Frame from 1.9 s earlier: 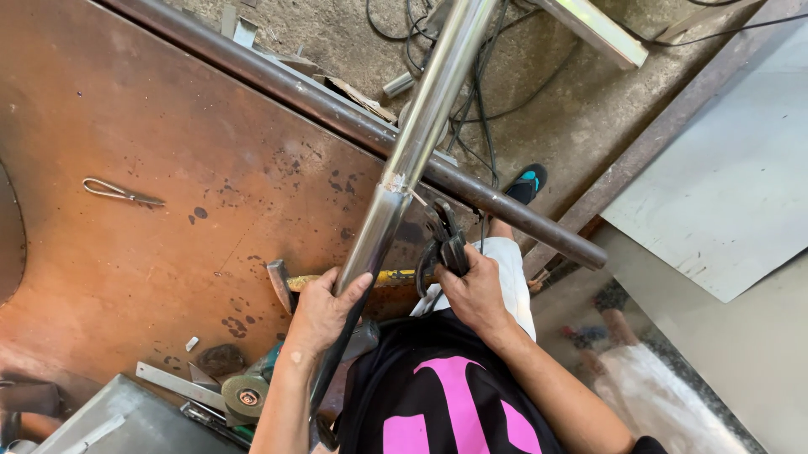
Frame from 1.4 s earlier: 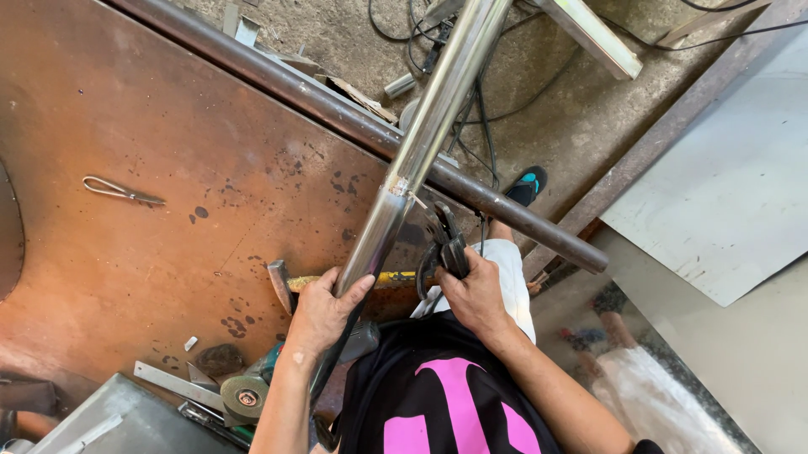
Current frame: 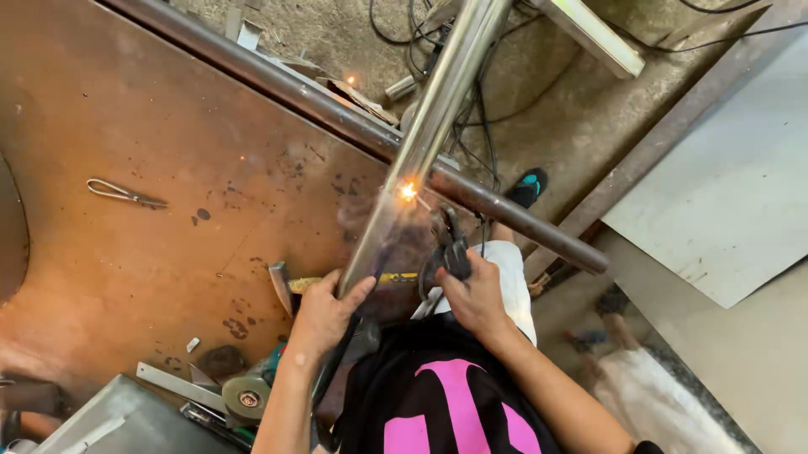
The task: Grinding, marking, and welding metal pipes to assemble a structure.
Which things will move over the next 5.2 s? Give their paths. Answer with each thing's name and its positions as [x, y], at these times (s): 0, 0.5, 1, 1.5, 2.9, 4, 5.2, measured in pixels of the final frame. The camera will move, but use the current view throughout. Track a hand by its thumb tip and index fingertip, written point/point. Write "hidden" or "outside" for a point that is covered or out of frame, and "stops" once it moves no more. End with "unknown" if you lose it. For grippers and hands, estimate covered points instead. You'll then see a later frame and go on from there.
shiny steel pipe assembly: [409, 164] [411, 165] [413, 164] [414, 162] [419, 154] [420, 162] [425, 159]
left hand: [370, 283]/[359, 281] [373, 283]/[361, 284] [374, 282]/[363, 282] [374, 283]/[363, 282] [376, 285]/[365, 284] [386, 285]/[365, 276] [394, 283]/[362, 273]

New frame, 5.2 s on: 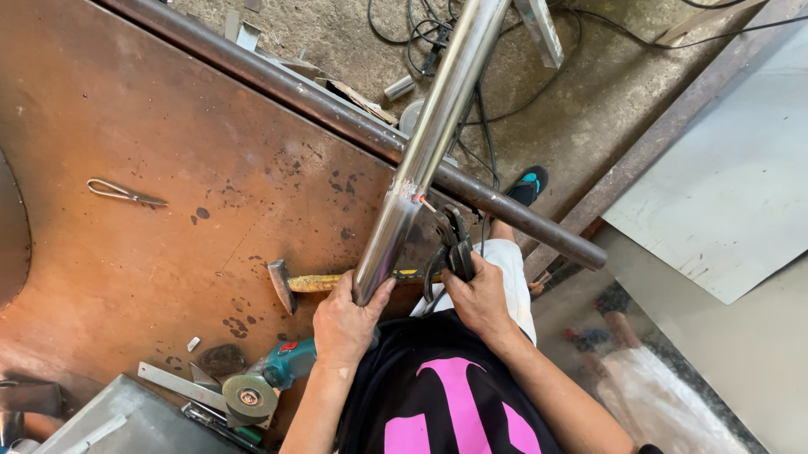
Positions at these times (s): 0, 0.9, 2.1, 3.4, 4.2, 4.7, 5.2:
left hand: [391, 283]/[360, 274] [393, 283]/[359, 275] [392, 284]/[360, 276] [391, 285]/[357, 273] [391, 284]/[352, 273] [390, 283]/[370, 267] [373, 284]/[329, 266]

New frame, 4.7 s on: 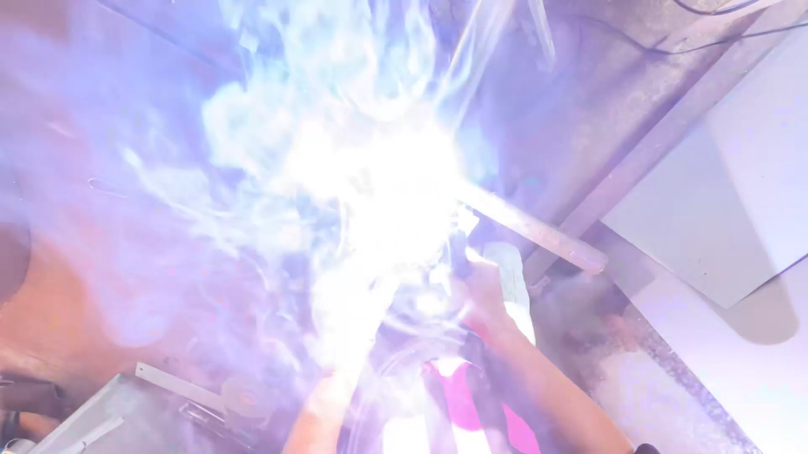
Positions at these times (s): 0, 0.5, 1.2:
shiny steel pipe assembly: [425, 158] [414, 154] [403, 155]
left hand: [393, 287]/[373, 271] [376, 288]/[333, 270] [369, 279]/[323, 268]
right hand: [445, 271]/[442, 266] [455, 274]/[456, 278] [444, 265]/[445, 269]

